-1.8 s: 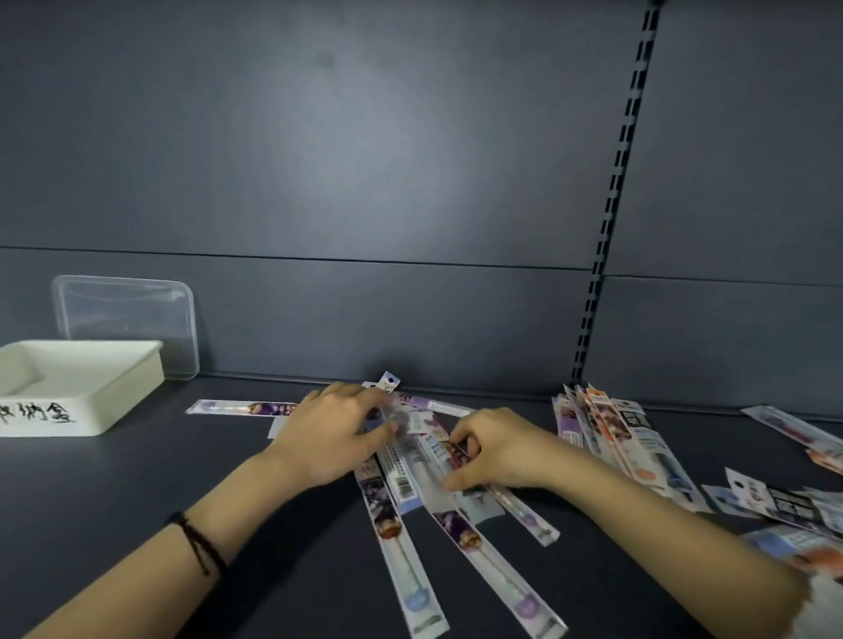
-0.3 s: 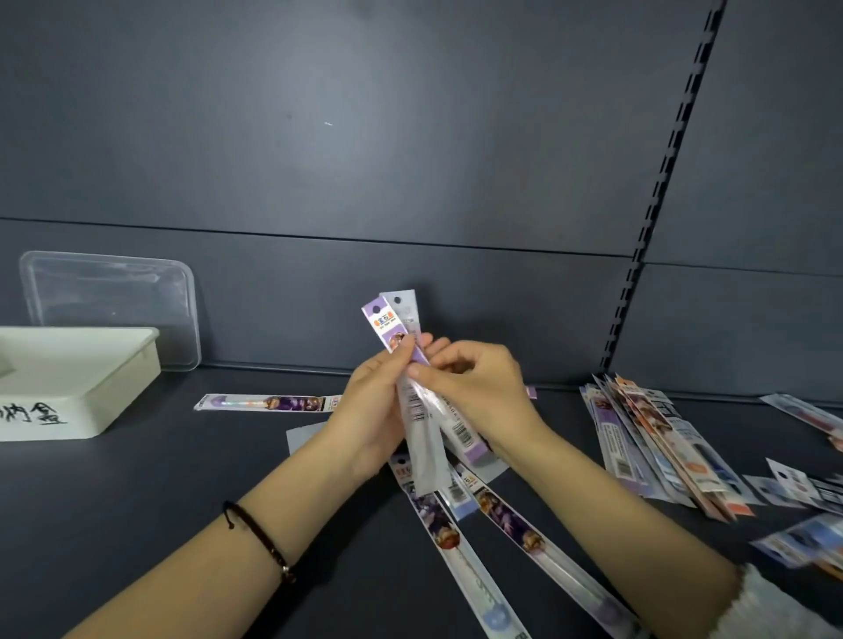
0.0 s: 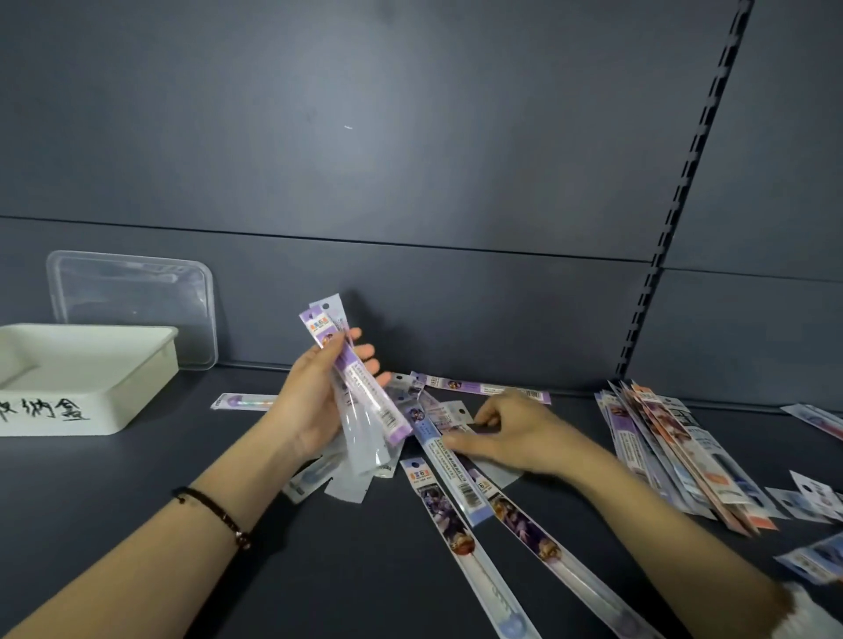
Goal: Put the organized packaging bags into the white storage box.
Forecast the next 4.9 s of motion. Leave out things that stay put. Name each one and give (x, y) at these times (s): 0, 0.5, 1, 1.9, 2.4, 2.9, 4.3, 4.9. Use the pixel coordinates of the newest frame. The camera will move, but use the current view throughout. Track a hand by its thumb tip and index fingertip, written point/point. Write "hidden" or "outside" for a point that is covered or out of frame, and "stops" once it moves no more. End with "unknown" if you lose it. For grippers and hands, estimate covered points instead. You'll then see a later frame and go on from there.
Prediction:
bundle of purple and clear refill packets: (353, 382) (347, 380) (388, 399) (317, 378) (293, 385) (301, 404) (320, 404) (344, 400)
blue barcode refill packet: (450, 468) (472, 447) (505, 364) (317, 371) (281, 377) (289, 396) (314, 405) hidden
bunch of clear refill packets: (340, 472) (340, 472) (340, 472) (365, 431) (361, 431) (364, 430) (414, 392) (358, 409)
left hand: (346, 333)/(366, 333) (341, 329)/(359, 329) (384, 345)/(404, 343) (331, 320)/(350, 321) (308, 323)/(322, 327) (318, 357)/(320, 358) (329, 339)/(338, 346) (340, 332)/(370, 323)
right hand: (436, 436)/(475, 435) (453, 461)/(463, 432) (485, 369)/(507, 338) (437, 389)/(433, 373) (390, 399)/(400, 368) (402, 366)/(424, 347) (386, 363)/(392, 330) (339, 358)/(335, 331)

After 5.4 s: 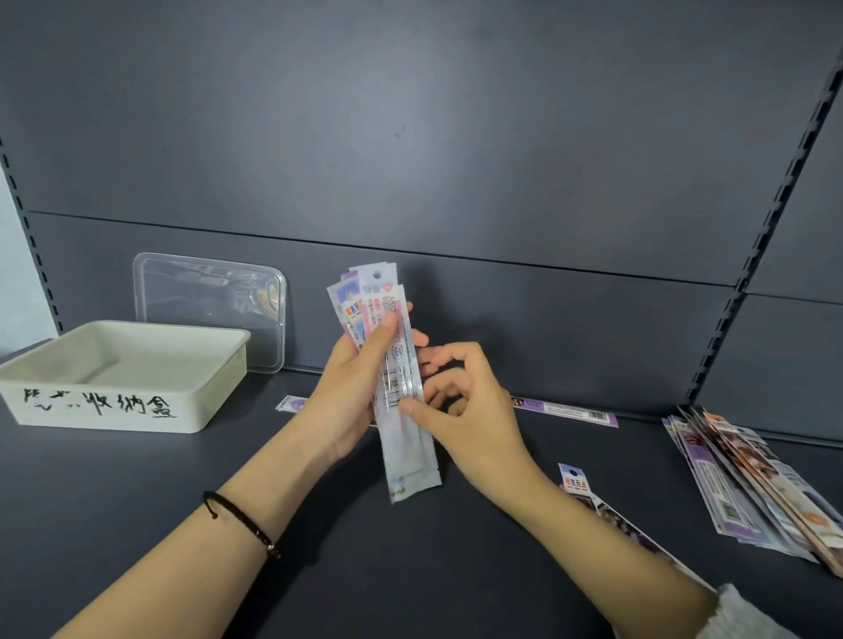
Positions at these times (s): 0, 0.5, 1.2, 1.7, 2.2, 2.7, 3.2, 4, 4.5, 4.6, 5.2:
bundle of purple and clear refill packets: (393, 382) (318, 344) (366, 388) (452, 438) (509, 438) (495, 417) (500, 412) (544, 419) (503, 410) (500, 412) (532, 404)
purple cartoon refill packet: (292, 404) (292, 404) (457, 362) (472, 419) (552, 435) (533, 402) (540, 397) hidden hidden hidden hidden
blue cartoon refill packet: (576, 481) (576, 481) (576, 481) (576, 481) (577, 574) (573, 479) (583, 473) (525, 404) (491, 399) (488, 401) hidden
purple cartoon refill packet: (639, 538) (639, 538) (639, 538) (639, 538) (639, 538) (648, 511) (656, 489) (588, 454) (542, 452) (539, 453) hidden
purple barcode refill packet: (560, 411) (560, 411) (560, 411) (560, 411) (560, 411) (560, 411) (560, 411) (560, 411) (585, 420) (582, 410) (599, 401)
left hand: (396, 313)/(414, 304) (339, 294)/(342, 295) (386, 324)/(389, 352) (483, 378)/(496, 387) (521, 384)/(516, 391) (499, 365)/(489, 374) (506, 361)/(495, 367) (543, 373)/(537, 371) (507, 360)/(505, 358) (504, 360)/(500, 361) (534, 364)/(525, 343)
right hand: (400, 402)/(423, 367) (407, 405)/(407, 397) (486, 342)/(489, 344) (456, 350)/(449, 350) (559, 526)/(593, 499) (555, 434)/(549, 408) (586, 476)/(585, 462) (534, 392)/(547, 385) (577, 422)/(572, 408) (587, 419)/(580, 430) (541, 419)/(533, 426)

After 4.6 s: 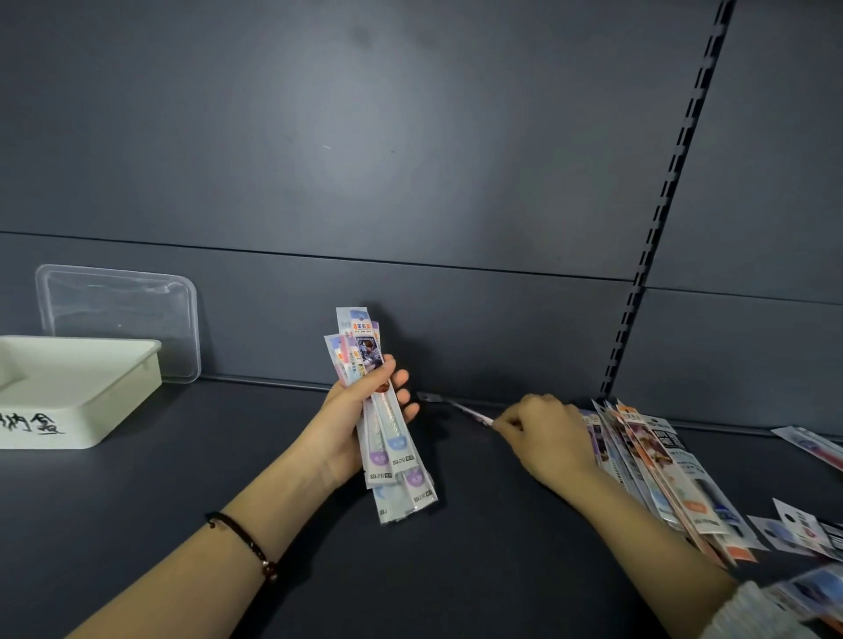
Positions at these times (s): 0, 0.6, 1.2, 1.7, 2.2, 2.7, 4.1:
bundle of purple and clear refill packets: (378, 415) (397, 407) (394, 382) (448, 406) (573, 461) (688, 496) (693, 493)
purple barcode refill packet: (464, 410) (420, 402) hidden hidden hidden hidden hidden
left hand: (398, 362)/(398, 363) (414, 366)/(418, 345) (430, 405)/(428, 374) (480, 412)/(449, 365) (585, 456)/(552, 419) (679, 443)/(645, 417) outside
right hand: (497, 416)/(493, 427) (428, 420)/(419, 428) (449, 372)/(451, 339) (454, 343)/(461, 317) (631, 414)/(619, 400) (722, 450)/(708, 456) outside

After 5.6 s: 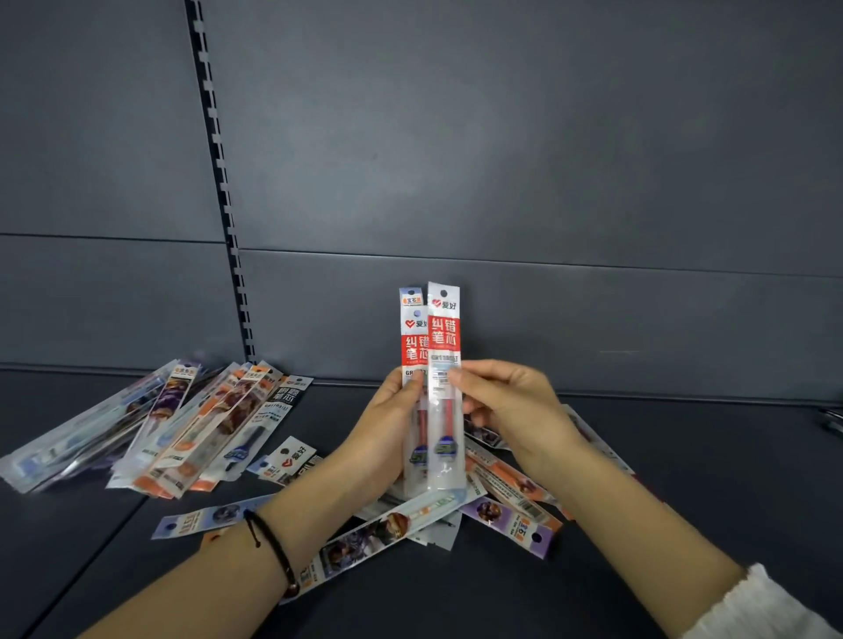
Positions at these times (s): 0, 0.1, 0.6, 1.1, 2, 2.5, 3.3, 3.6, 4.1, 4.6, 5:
bundle of red and orange refill packets: (424, 389) (431, 390) (357, 373) (377, 387) (421, 373) (401, 381) (388, 379) (422, 391) (441, 398) (424, 397) (430, 397)
blue cartoon refill packet: hidden hidden (447, 417) (456, 406) (454, 375) (413, 367) (393, 370) (428, 390) (435, 357) (416, 347) (414, 360)
pair of orange refill packets: (511, 485) (511, 485) (511, 485) (511, 485) (511, 485) (493, 465) (503, 430) (486, 397) (474, 381) (432, 375) (440, 377)
left hand: (427, 371)/(445, 367) (427, 366)/(450, 365) (365, 350)/(373, 343) (388, 364)/(396, 369) (434, 360)/(453, 357) (410, 346)/(422, 365) (397, 347)/(403, 357) (435, 368)/(447, 362) (457, 387)/(461, 360) (432, 361)/(459, 379) (437, 370)/(451, 375)
right hand: (446, 380)/(444, 372) (445, 379)/(442, 377) (457, 433)/(468, 404) (471, 409)/(465, 412) (472, 346)/(465, 368) (465, 437)/(478, 433) (473, 412)/(479, 398) (462, 377)/(467, 372) (464, 360)/(467, 361) (442, 403)/(436, 391) (483, 376)/(467, 360)

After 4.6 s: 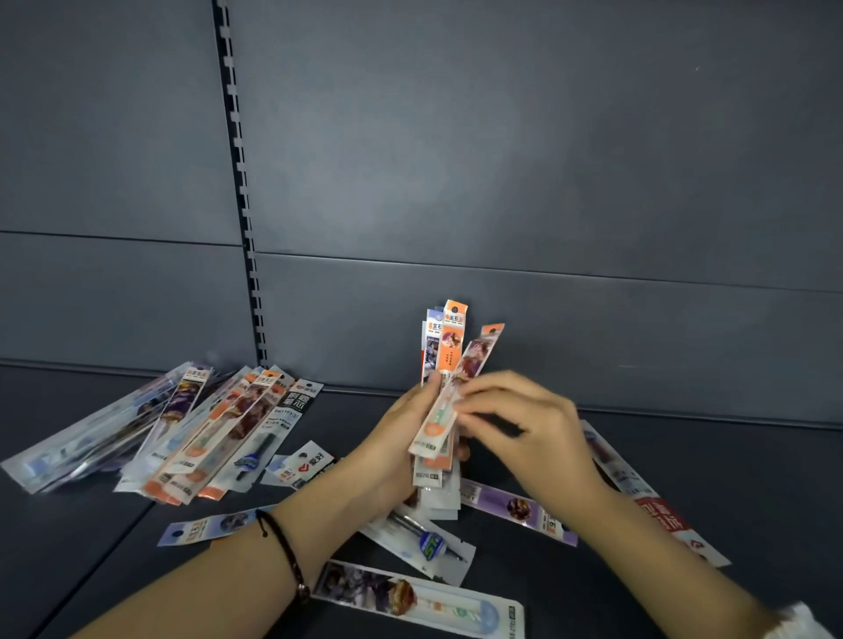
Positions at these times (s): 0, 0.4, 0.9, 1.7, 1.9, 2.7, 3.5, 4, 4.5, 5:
bundle of red and orange refill packets: (441, 408) (446, 409) (440, 411) (452, 427) (450, 419) (440, 417) (412, 389) (425, 391) (362, 372) (405, 394)
orange cartoon refill packet: (590, 508) (590, 508) (580, 463) (458, 405) (465, 398) (457, 408) (427, 369) hidden hidden hidden
red-label refill packet: (652, 498) (652, 498) (652, 498) (652, 498) (652, 498) (603, 462) (454, 380) (432, 395) (363, 373) (399, 391)
purple barcode refill packet: (518, 510) (518, 510) (518, 510) (518, 510) (518, 510) (518, 510) (518, 510) (518, 510) (500, 479) (493, 385)
left hand: (448, 370)/(476, 390) (453, 380)/(467, 386) (462, 393)/(469, 388) (452, 369)/(489, 411) (487, 419)/(476, 410) (471, 396)/(469, 392) (440, 368)/(450, 383) (453, 373)/(451, 389) (355, 320)/(386, 341) (419, 346)/(441, 390)
right hand: (459, 414)/(453, 402) (501, 388)/(485, 371) (543, 445)/(556, 442) (474, 405)/(451, 392) (525, 390)/(471, 364) (554, 411)/(563, 407) (480, 400)/(475, 402) (454, 411)/(464, 457) (487, 478)/(493, 476) (490, 396)/(478, 398)

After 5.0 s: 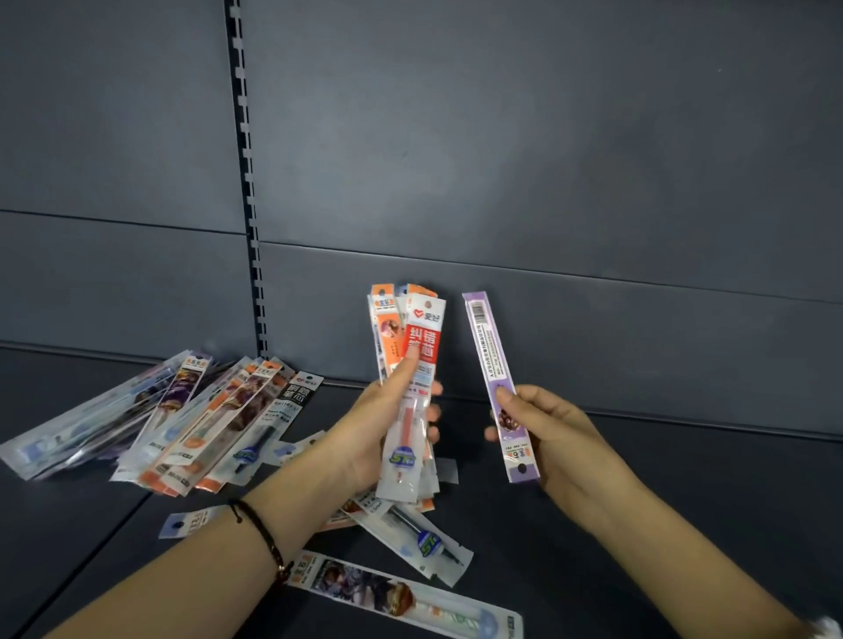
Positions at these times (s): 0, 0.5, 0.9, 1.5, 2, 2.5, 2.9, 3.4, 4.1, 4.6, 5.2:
bundle of red and orange refill packets: (408, 393) (435, 429) (437, 432) (359, 365) (361, 366) (343, 357) (236, 338) (287, 378) (315, 398) (241, 365) (235, 368)
red-label refill packet: (412, 395) (429, 433) (417, 452) (340, 399) (339, 413) (197, 434) (64, 363) (178, 382) hidden hidden hidden
purple barcode refill packet: (501, 387) (461, 443) (455, 432) (369, 350) (373, 361) (349, 349) (239, 324) (295, 364) (287, 347) (194, 323) (192, 323)
red-label refill packet: (444, 470) (429, 468) (419, 467) (408, 465) (454, 408) (344, 343) hidden hidden hidden hidden hidden
black-label refill packet: (408, 534) (408, 534) (408, 534) (408, 534) (408, 534) (408, 534) (358, 546) (432, 366) (332, 395) (251, 361) (243, 358)
blue cartoon refill packet: hidden (408, 558) (408, 558) (408, 558) (408, 558) (408, 558) (301, 474) (417, 346) hidden hidden hidden
orange barcode refill packet: (334, 511) (334, 511) (334, 511) (334, 511) (334, 511) (334, 511) (334, 511) (334, 511) (334, 511) (350, 479) (362, 455)
left hand: (425, 345)/(444, 390) (461, 387)/(492, 425) (491, 427)/(484, 422) (384, 324)/(385, 342) (396, 353)/(400, 354) (373, 347)/(391, 329) (270, 313)/(272, 309) (316, 351)/(320, 348) (341, 360)/(366, 354) (274, 333)/(274, 335) (269, 324)/(257, 331)
right hand: (496, 398)/(483, 399) (506, 402)/(489, 393) (519, 398)/(477, 364) (423, 473)/(416, 447) (489, 404)/(492, 353) (392, 275)/(405, 255) (321, 556)/(352, 497) (408, 365)/(407, 353) (325, 388)/(331, 352) (375, 451)/(366, 417) (394, 434)/(382, 433)

